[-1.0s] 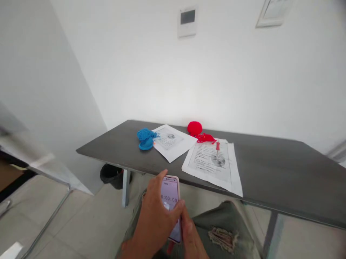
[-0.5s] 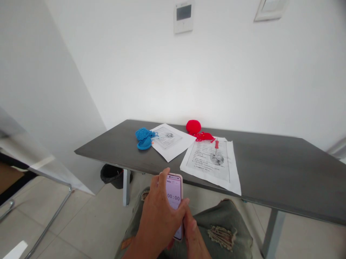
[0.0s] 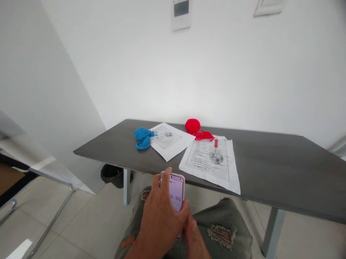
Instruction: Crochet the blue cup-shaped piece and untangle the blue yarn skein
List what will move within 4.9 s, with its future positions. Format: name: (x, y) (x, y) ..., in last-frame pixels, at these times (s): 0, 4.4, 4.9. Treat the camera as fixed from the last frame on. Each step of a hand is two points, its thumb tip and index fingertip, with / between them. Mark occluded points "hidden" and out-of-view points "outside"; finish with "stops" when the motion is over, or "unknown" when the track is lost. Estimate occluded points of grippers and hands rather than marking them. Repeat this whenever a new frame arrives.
right hand: (185, 224)/(176, 205) (203, 144)/(204, 136) (195, 138)/(186, 122)

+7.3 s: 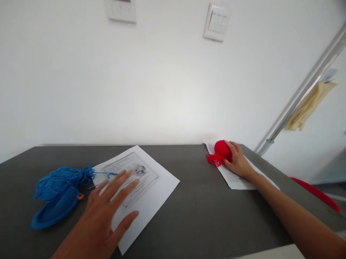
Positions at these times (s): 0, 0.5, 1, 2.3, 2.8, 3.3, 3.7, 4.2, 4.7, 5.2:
blue yarn skein: (61, 181) (67, 180) (70, 183) (146, 152) stops
blue cup-shaped crochet piece: (55, 209) (65, 200) (64, 207) (151, 167) (151, 171) (153, 170) (153, 175) (154, 183) stops
gray crochet hook: (116, 177) (116, 177) (117, 179) (170, 169) (171, 165) (172, 166) (173, 170) (180, 157) (180, 176) (178, 176)
left hand: (133, 206)/(141, 181) (75, 201)/(70, 171) (69, 194)/(65, 183) (153, 160)/(145, 151) (151, 164)/(144, 156) (155, 166)/(154, 170) (153, 167)/(153, 167) (155, 171)/(152, 176) (154, 171)/(149, 178) (153, 169)/(149, 177)
right hand: (222, 155)/(225, 142) (204, 147)/(210, 129) (113, 186)/(113, 176) (156, 174)/(160, 170) (156, 169)/(162, 167) (159, 171)/(165, 168) (159, 174)/(162, 170) (176, 155)/(169, 151) (167, 173)/(166, 171) (163, 171)/(159, 168)

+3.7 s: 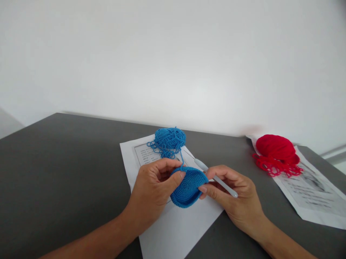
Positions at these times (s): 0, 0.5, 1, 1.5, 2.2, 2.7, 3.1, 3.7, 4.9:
blue cup-shaped crochet piece: (189, 186) (190, 200) (190, 200) (190, 199) (190, 199) (189, 196) (188, 194) (191, 192) (205, 191)
gray crochet hook: (215, 178) (236, 164) (243, 206) (238, 205) (236, 205) (237, 209) (235, 206) (217, 193) (229, 180)
left hand: (188, 174)/(186, 170) (191, 179)/(184, 184) (188, 178)/(181, 186) (187, 176)/(181, 187) (187, 178)/(181, 189) (186, 177)/(184, 186) (186, 177)/(186, 182) (193, 176)/(183, 179) (179, 161)/(172, 182)
right hand: (198, 187)/(204, 181) (240, 166)/(223, 155) (220, 196)/(228, 202) (214, 193)/(210, 189) (212, 194)/(208, 189) (215, 199)/(210, 189) (217, 194)/(214, 191) (202, 190)/(202, 182) (221, 178)/(218, 170)

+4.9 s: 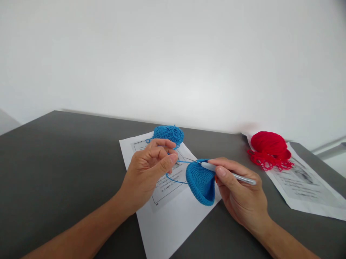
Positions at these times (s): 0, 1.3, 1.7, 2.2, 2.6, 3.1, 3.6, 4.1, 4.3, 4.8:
blue yarn skein: (168, 135) (168, 135) (170, 145) (102, 127) (92, 152) (95, 153) stops
blue cup-shaped crochet piece: (201, 181) (216, 174) (250, 173) (320, 155) (317, 155) (259, 184) (226, 183) (216, 191) (206, 194) (201, 192)
gray crochet hook: (223, 171) (240, 162) (283, 163) (345, 144) (339, 142) (293, 174) (256, 173) (244, 182) (232, 184) (225, 178)
left hand: (177, 154)/(170, 174) (167, 149)/(173, 141) (165, 149)/(175, 143) (99, 101)/(103, 115) (96, 150)/(96, 147) (253, 183)/(248, 125) (188, 138)/(195, 112) (195, 167)/(210, 169) (213, 174)/(212, 166) (208, 172)/(203, 165)
right hand: (215, 169)/(213, 162) (235, 158)/(231, 153) (284, 157)/(269, 149) outside outside/(344, 139) (301, 168)/(277, 157) (253, 168)/(244, 160) (231, 179)/(232, 171) (218, 179)/(218, 172) (217, 177)/(213, 171)

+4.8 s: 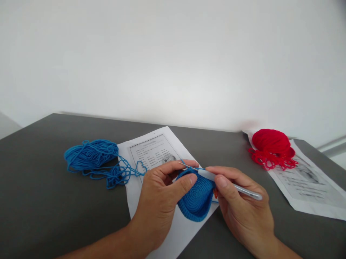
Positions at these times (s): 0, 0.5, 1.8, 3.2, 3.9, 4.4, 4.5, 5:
blue cup-shaped crochet piece: (195, 195) (194, 204) (187, 207) (187, 206) (185, 201) (190, 201) (190, 196) (187, 193)
gray crochet hook: (221, 180) (226, 189) (226, 176) (231, 187) (223, 205) (220, 200) (219, 194) (223, 191)
left hand: (203, 174)/(198, 167) (205, 179)/(194, 165) (197, 185)/(192, 174) (195, 183)/(190, 174) (191, 178)/(190, 170) (194, 184)/(194, 174) (193, 182)/(193, 171) (198, 176)/(191, 163)
right hand: (213, 179)/(208, 172) (213, 183)/(211, 176) (225, 172)/(215, 173) (220, 184)/(210, 177) (207, 199)/(197, 190) (203, 190)/(196, 186) (207, 185)/(203, 184) (212, 186)/(201, 177)

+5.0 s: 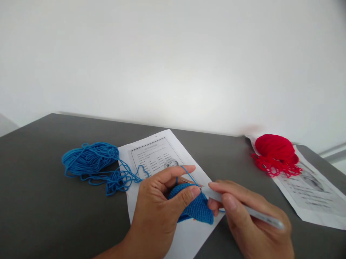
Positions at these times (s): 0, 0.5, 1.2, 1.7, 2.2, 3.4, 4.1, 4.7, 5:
blue cup-shaped crochet piece: (195, 205) (187, 209) (184, 201) (187, 200) (188, 204) (188, 221) (186, 210) (185, 201) (187, 213)
gray crochet hook: (236, 205) (220, 204) (203, 203) (227, 207) (260, 213) hidden (220, 222) (223, 236) (238, 236)
left hand: (207, 186)/(198, 171) (205, 180)/(193, 163) (193, 177)/(189, 160) (194, 181)/(194, 166) (199, 187)/(202, 174) (206, 185)/(201, 164) (204, 185)/(201, 164) (200, 177)/(194, 156) (202, 185)/(200, 165)

